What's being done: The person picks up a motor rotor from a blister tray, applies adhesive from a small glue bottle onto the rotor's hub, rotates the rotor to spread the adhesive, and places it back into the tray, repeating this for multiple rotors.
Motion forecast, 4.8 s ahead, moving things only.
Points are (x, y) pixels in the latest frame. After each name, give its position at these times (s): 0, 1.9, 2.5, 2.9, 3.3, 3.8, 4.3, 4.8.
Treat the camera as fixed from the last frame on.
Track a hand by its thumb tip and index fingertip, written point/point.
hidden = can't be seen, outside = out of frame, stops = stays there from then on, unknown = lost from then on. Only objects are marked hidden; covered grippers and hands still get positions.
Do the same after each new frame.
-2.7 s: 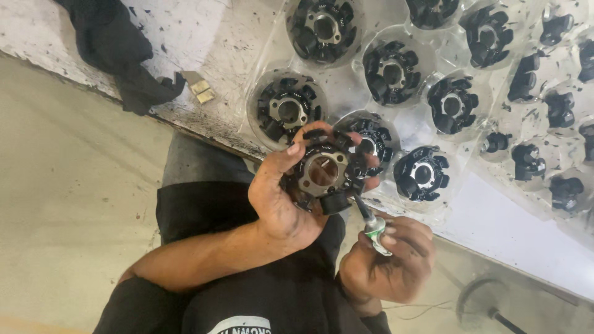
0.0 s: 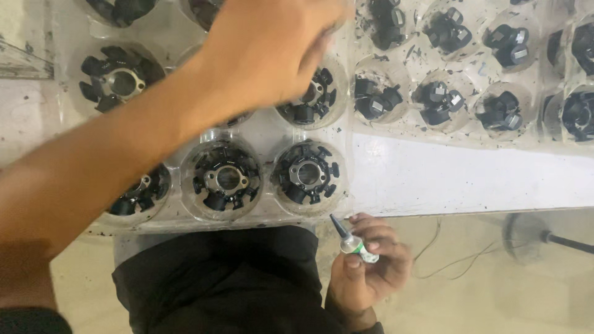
small glue tube with black nozzle: (353, 244) outside stops
clear blister tray of rotors: (213, 102) (250, 35) outside outside (511, 65) outside outside outside
left hand: (324, 39)/(337, 25) (214, 217)/(201, 220) (123, 226)/(97, 215) outside outside outside outside outside

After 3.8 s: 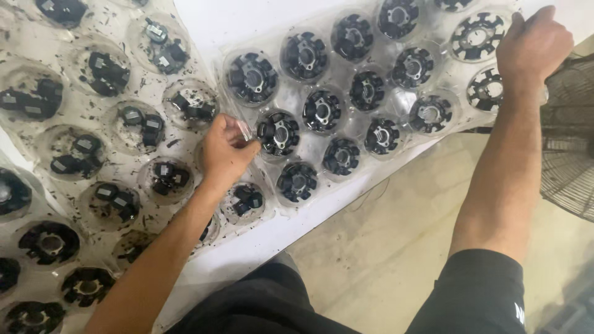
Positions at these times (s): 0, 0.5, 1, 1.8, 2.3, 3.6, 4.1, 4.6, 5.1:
clear blister tray of rotors: (367, 92) (370, 86) (377, 72) (377, 72) hidden hidden hidden hidden hidden
left hand: (258, 142)/(242, 129) (256, 146)/(249, 131) (52, 319)/(27, 294) outside outside (39, 332)/(31, 323) (59, 330)/(43, 324) outside outside
right hand: (519, 22)/(532, 21) (462, 42)/(470, 31) outside/(102, 257) outside/(12, 299) outside (116, 304)/(112, 296) (118, 301)/(112, 291) (111, 304)/(103, 294) outside

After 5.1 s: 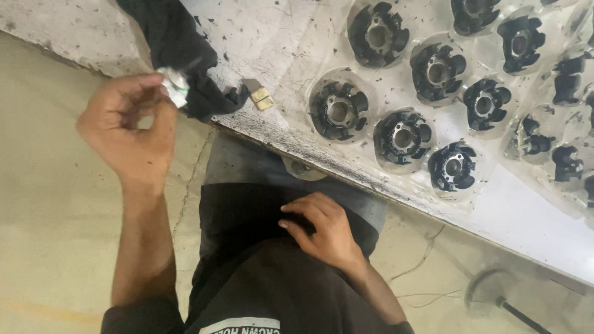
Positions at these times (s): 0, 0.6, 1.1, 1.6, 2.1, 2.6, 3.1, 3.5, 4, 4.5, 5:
small glue tube with black nozzle: (174, 84) (329, 192) (330, 195) (335, 196) (347, 200) (387, 183) (393, 205) (370, 216) (368, 219) (366, 219) (382, 233)
black motor rotor with metal hub: (339, 111) (339, 111) (339, 111) (339, 111) (339, 111) (339, 117) (341, 166) (327, 167) (332, 176) (333, 175) (356, 184)
left hand: (168, 85)/(156, 73) (319, 202)/(316, 182) (324, 208)/(322, 188) (330, 204)/(326, 185) (335, 199)/(343, 177) (353, 148)/(334, 120) (307, 189)/(324, 125) (295, 145)/(330, 130) (303, 150)/(338, 142) (302, 148)/(339, 141) (313, 165)/(346, 134)
right hand: (284, 222)/(288, 207) (334, 201)/(348, 187) (335, 205)/(339, 189) (336, 204)/(346, 187) (356, 206)/(345, 192) (400, 196)/(387, 178) (390, 213)/(406, 207) (368, 214)/(383, 221) (360, 213)/(380, 224) (365, 215)/(382, 224) (372, 231)/(401, 238)

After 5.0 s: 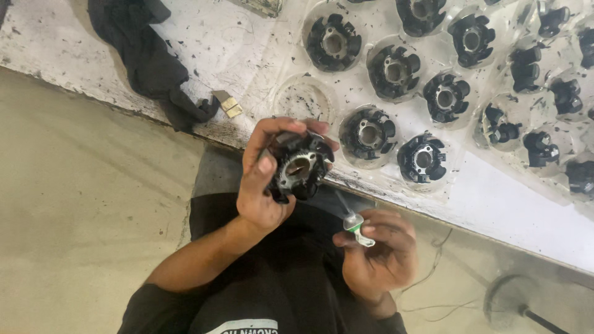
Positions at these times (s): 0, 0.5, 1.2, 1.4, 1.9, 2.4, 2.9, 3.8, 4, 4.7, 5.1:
small glue tube with black nozzle: (355, 225) (348, 236) (347, 229) (347, 231) (353, 236) (381, 204) (338, 198) (323, 203) (311, 202) (320, 212) (321, 203)
black motor rotor with metal hub: (298, 168) (304, 199) (304, 191) (302, 188) (295, 148) (302, 113) stops
left hand: (266, 157)/(300, 129) (308, 220)/(325, 176) (311, 201)/(324, 165) (306, 198)/(320, 162) (273, 127)/(295, 106) (324, 107)/(332, 93) (334, 202)/(334, 187) (319, 205)/(314, 195) (302, 193)/(303, 190) (311, 210)/(311, 202) (314, 205)/(310, 197)
right hand: (346, 226)/(371, 228) (347, 238)/(361, 241) (346, 228)/(359, 231) (348, 229)/(358, 232) (346, 234)/(370, 235) (390, 214)/(395, 199) (333, 209)/(349, 192) (331, 212)/(346, 207) (331, 208)/(347, 203) (317, 219)/(326, 209) (317, 206)/(330, 202)

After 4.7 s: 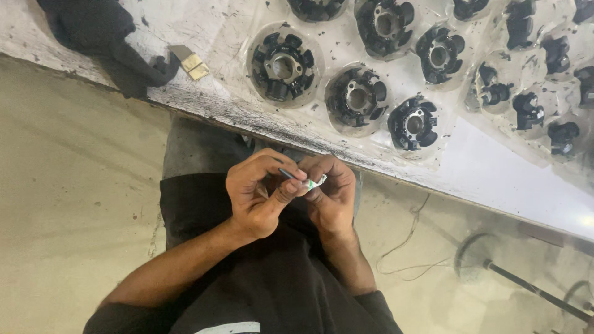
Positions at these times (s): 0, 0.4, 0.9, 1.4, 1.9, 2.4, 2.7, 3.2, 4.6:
small glue tube with black nozzle: (307, 184) (308, 174) (316, 175) (369, 190) (379, 195) (361, 199) (335, 208) (331, 210) (338, 227)
black motor rotor with metal hub: (316, 6) (316, 6) (316, 6) (316, 6) outside (278, 97) (285, 138) (288, 151) (281, 138)
left hand: (299, 182)/(297, 173) (301, 177)/(296, 167) (309, 178)/(304, 167) (289, 33)/(294, 18) (337, 20)/outside (239, 103)/(282, 50) (241, 109)/(290, 95) (248, 115)/(297, 113) (244, 108)/(292, 93)
right hand: (304, 191)/(313, 181) (303, 177)/(317, 172) (318, 181)/(323, 172) (368, 194)/(381, 189) (375, 200)/(389, 198) (352, 196)/(382, 178) (326, 196)/(342, 193) (326, 198)/(337, 198) (322, 221)/(343, 214)

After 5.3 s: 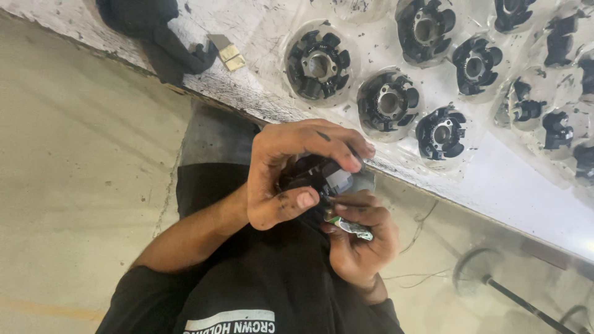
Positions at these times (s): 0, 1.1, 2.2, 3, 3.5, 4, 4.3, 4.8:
small glue tube with black nozzle: (343, 224) (343, 227) (364, 238) (369, 231) (380, 232) (367, 226) (366, 222) (364, 220)
black motor rotor with metal hub: (318, 178) (323, 178) hidden (332, 16) (338, 10) (344, 4) outside outside
right hand: (337, 217)/(348, 213) (338, 220)/(346, 216) (352, 233)/(375, 229) (357, 230)/(377, 222) (369, 229)/(386, 223) (357, 225)/(374, 216) (356, 222)/(373, 213) (352, 220)/(370, 212)

